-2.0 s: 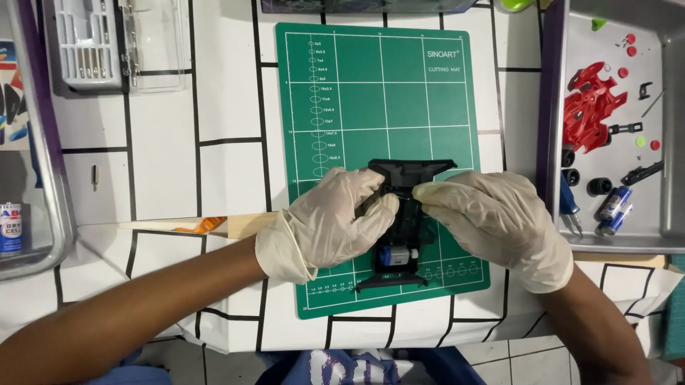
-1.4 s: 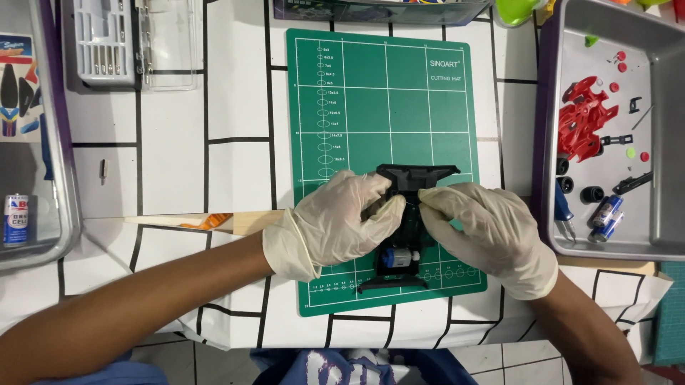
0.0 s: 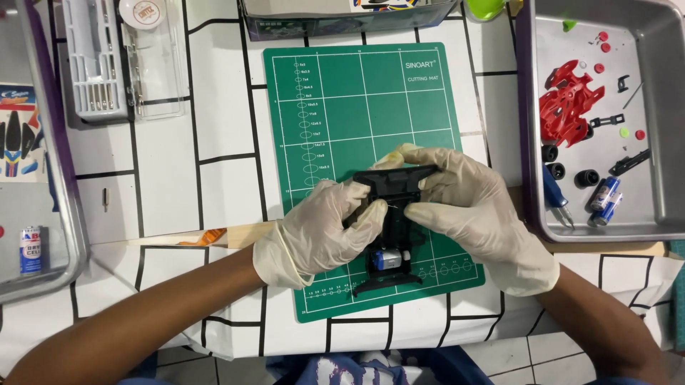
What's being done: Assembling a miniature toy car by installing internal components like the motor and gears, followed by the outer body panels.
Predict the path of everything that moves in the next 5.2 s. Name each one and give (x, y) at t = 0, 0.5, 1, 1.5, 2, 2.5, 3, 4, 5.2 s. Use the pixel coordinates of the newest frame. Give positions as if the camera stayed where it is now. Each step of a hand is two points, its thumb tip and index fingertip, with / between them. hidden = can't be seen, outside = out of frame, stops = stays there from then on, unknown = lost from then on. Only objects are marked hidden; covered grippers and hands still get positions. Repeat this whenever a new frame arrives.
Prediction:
black toy car chassis: (392, 228) (393, 226) (399, 229) (390, 220) (385, 221) (390, 222) (390, 223) (394, 210) (395, 222)
long black plastic cover: (629, 163) (629, 163) (629, 163) (629, 163) (634, 172) (566, 182) (406, 181) (406, 204) (405, 210)
left hand: (384, 207)/(364, 227) (383, 207)/(369, 219) (388, 213)/(380, 224) (373, 190)/(389, 145) (375, 194)/(379, 179) (382, 195)/(379, 200) (384, 200)/(374, 211) (384, 194)/(393, 184) (385, 189)/(397, 187)
right hand: (410, 210)/(404, 153) (408, 205)/(398, 168) (407, 208)/(396, 179) outside/(535, 106) (631, 193)/(629, 162) (561, 215)/(588, 183) (423, 195)/(422, 184) (497, 212)/(455, 194) (430, 217)/(447, 215)

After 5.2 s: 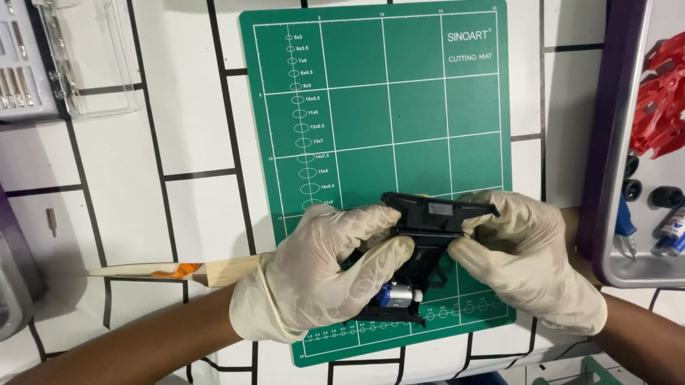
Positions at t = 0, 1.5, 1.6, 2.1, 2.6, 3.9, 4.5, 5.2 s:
black toy car chassis: (415, 260) (399, 237) (399, 236) (407, 242) (418, 254) (423, 253) (416, 257) (412, 229)
long black plastic cover: (427, 234) (414, 203) (416, 203) (425, 216) (434, 232) (438, 220) (434, 222) (428, 195)
small black battery clip: outside outside outside outside outside (426, 255) (415, 251) (415, 224)
blue and white battery: (674, 225) outside outside outside stops
left hand: (409, 246)/(425, 232) (387, 221)/(379, 161) (387, 224)/(379, 158) (392, 242)/(389, 163) (401, 263)/(410, 182) (395, 250)/(414, 184) (400, 258)/(409, 198) (406, 250)/(404, 223)
right hand: (457, 237)/(480, 244) outside outside outside outside (448, 252)/(436, 261) (453, 260)/(429, 273) (464, 215)/(462, 184)

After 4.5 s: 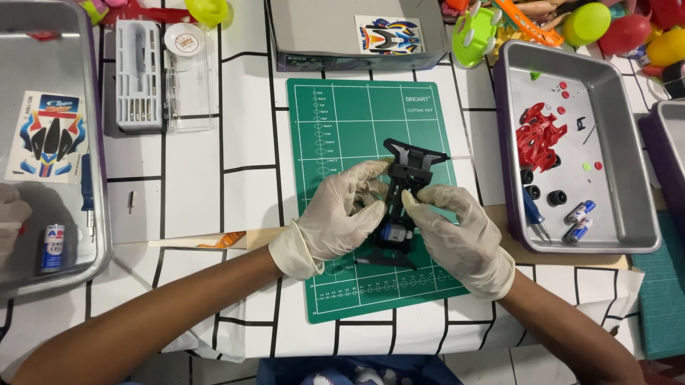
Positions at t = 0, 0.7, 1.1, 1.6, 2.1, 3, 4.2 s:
black toy car chassis: (401, 202) (396, 199) (396, 201) (387, 195) (379, 196) (383, 196) (377, 198)
long black plastic cover: (410, 174) (404, 172) (405, 174) (396, 167) (386, 168) stops
red toy car body shell: (538, 138) (538, 138) (538, 138) (538, 138) (538, 138) (572, 143) (534, 146)
black toy wheel: (554, 160) (554, 160) (554, 160) (554, 160) (554, 160) hidden (625, 185)
left hand: (392, 203)/(394, 170) (394, 194)/(392, 184) (396, 196)/(394, 194) (394, 191)/(392, 183) (386, 197)/(374, 173) (386, 196)/(382, 173) (380, 187)/(365, 183)
right hand: (423, 199)/(410, 207) (429, 193)/(426, 178) (412, 202)/(410, 201) (491, 213)/(477, 179) (552, 172)/(556, 151) (574, 165)/(587, 128) (607, 194)/(609, 173)

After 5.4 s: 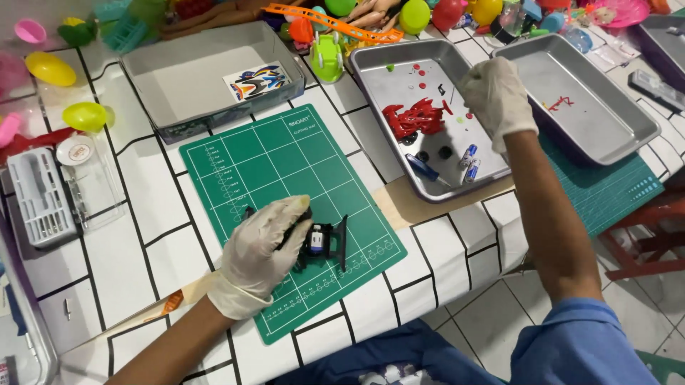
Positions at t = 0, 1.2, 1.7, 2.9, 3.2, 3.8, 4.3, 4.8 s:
black toy car chassis: (299, 240) (294, 222) stops
black toy wheel: (304, 215) hidden hidden hidden hidden (348, 275) (339, 251) (322, 231)
thin metal axle: (452, 95) (460, 95) (464, 92) (462, 96) (456, 96) (459, 96) (456, 96) (412, 134)
left hand: (312, 227)/(307, 203) (344, 282)/(346, 261) (345, 277)/(356, 249) (338, 274)/(355, 252) (338, 272)/(356, 250) (351, 279)/(352, 256) (343, 267)/(340, 226) (322, 245)/(322, 215)
right hand: (467, 88)/(465, 92) (477, 106)/(469, 104) (471, 83)/(454, 82) (482, 117)/(476, 104) (471, 122)/(464, 107) (460, 75)/(470, 67) (468, 102)/(462, 101) (460, 102)/(458, 106)

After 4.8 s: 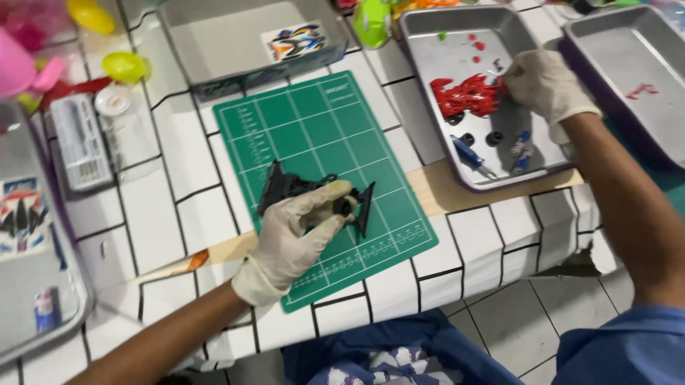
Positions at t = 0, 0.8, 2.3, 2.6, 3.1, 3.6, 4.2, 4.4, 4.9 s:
black toy car chassis: (312, 195) (312, 195) (312, 195) (312, 195) (312, 195) (312, 195) (312, 195) (312, 195) (329, 199)
black toy wheel: (344, 205) (314, 184) (323, 195) (326, 200) (329, 201) (345, 245) (320, 211) hidden hidden
thin metal axle: (452, 111) (339, 192) (344, 212) (345, 215) (345, 213) (348, 227) (332, 183) (361, 201) (368, 227)
left hand: (342, 220)/(345, 188) (312, 193)/(319, 168) (332, 205)/(333, 181) (336, 208)/(333, 181) (336, 211)/(332, 181) (312, 238)/(339, 231) (340, 219)/(322, 196) (351, 239)/(344, 216) (353, 236)/(339, 167)
right hand: (511, 79)/(508, 84) (359, 187)/(350, 183) (369, 217)/(353, 195) (366, 217)/(352, 197) (375, 209)/(354, 192) (395, 215)/(350, 201) (386, 201)/(391, 164) (354, 243)/(345, 221) (378, 261)/(367, 245)

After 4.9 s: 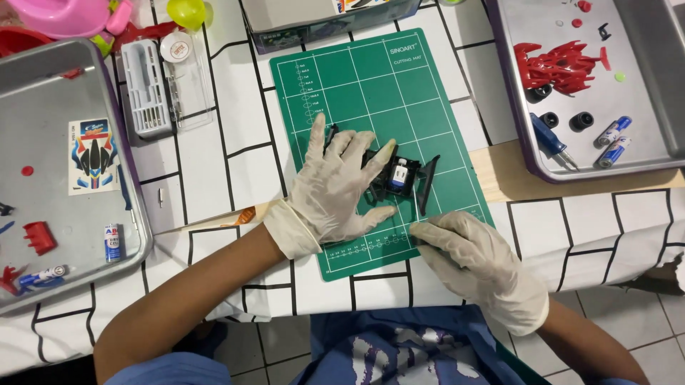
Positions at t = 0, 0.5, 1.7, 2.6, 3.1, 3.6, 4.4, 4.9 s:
black toy wheel: hidden hidden (402, 209) (407, 205) (405, 200) (408, 196) (404, 194) (407, 201)
thin metal axle: (415, 207) (405, 208) (404, 182) (405, 175) (405, 170) stops
small light green gear: (620, 77) (620, 77) (620, 77) hidden hidden hidden (390, 133) (392, 133)
left hand: (399, 215)/(394, 141) (396, 202)/(391, 143) (396, 205)/(386, 142) (405, 219)/(408, 189) (404, 212)/(409, 173) (405, 197)/(407, 177) (401, 183)/(401, 169) (404, 197)/(404, 184)
right hand: (422, 244)/(412, 227) (415, 245)/(405, 226) (406, 214)/(408, 197) (606, 94)/(594, 118) unknown

